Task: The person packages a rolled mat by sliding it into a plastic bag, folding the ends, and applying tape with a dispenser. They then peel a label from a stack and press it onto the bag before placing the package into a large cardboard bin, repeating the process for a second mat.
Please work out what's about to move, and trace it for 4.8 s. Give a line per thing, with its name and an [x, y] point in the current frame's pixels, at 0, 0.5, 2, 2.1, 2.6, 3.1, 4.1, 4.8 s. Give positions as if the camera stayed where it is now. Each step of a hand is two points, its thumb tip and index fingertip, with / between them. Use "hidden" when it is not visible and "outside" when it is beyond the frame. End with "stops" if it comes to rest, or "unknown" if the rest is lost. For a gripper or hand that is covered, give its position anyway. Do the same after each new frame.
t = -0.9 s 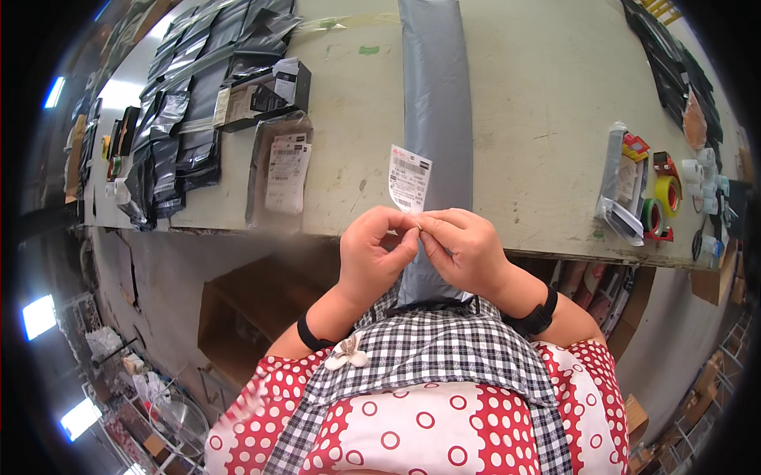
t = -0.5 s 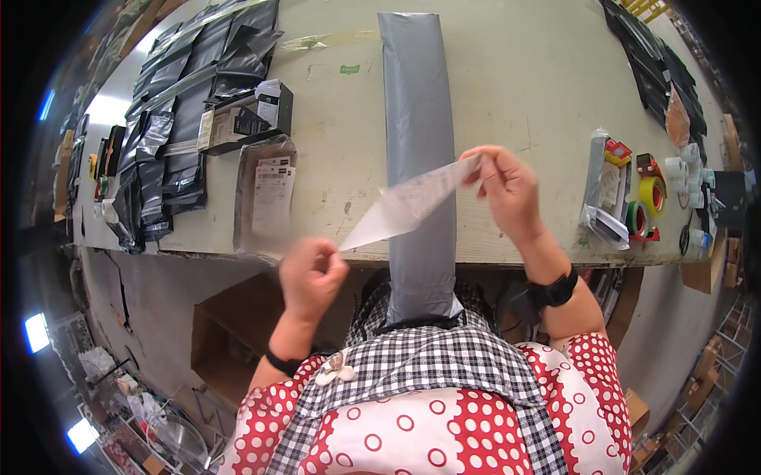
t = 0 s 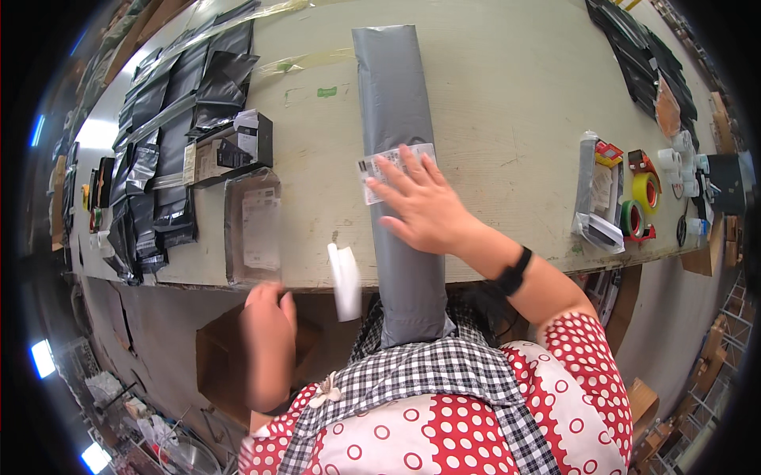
long gray plastic-bagged package: [402, 178] [411, 181] [409, 199] [409, 199] [409, 199] [422, 185] [400, 206] outside
white printed shipping label: [397, 170] [402, 174] [411, 180] [411, 180] [411, 180] [415, 173] [400, 192] hidden
red tape dispenser with green roll: [635, 221] [635, 221] [497, 359] [526, 319] [521, 360] [505, 427] [643, 235] [645, 234]
left hand: [287, 299]/[280, 287] [404, 281]/[373, 233] [418, 355]/[421, 353] [388, 336]/[392, 337] [381, 314]/[400, 304] [454, 285]/[495, 279] [417, 272]/[404, 236] outside
right hand: [388, 217]/[373, 176] [448, 291]/[456, 250] [538, 346]/[520, 328] [559, 306]/[546, 293] [470, 289]/[451, 279] [481, 447]/[502, 387] [630, 243]/[641, 226] [548, 141]/[553, 103]

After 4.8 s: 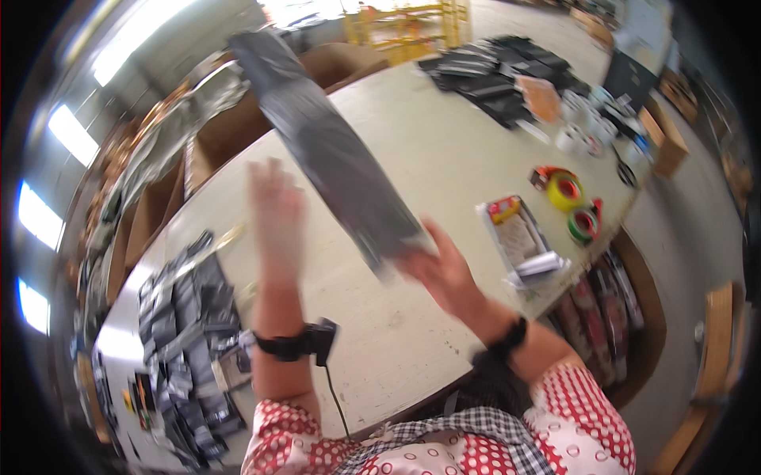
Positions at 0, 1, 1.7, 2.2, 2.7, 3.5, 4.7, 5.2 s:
rolled white patterned mat in clear wrap: hidden [606, 301] [619, 295] hidden [375, 274] [399, 298] [345, 317] [345, 317]
left hand: [277, 189]/[257, 166] [410, 331]/[386, 312] [431, 342]/[416, 325] [503, 328]/[497, 300] [439, 364]/[412, 326] [443, 391]/[412, 365] [245, 457]/[241, 444] unknown
right hand: [416, 263]/[416, 223] [597, 283]/[609, 276] [626, 308]/[634, 298] unknown

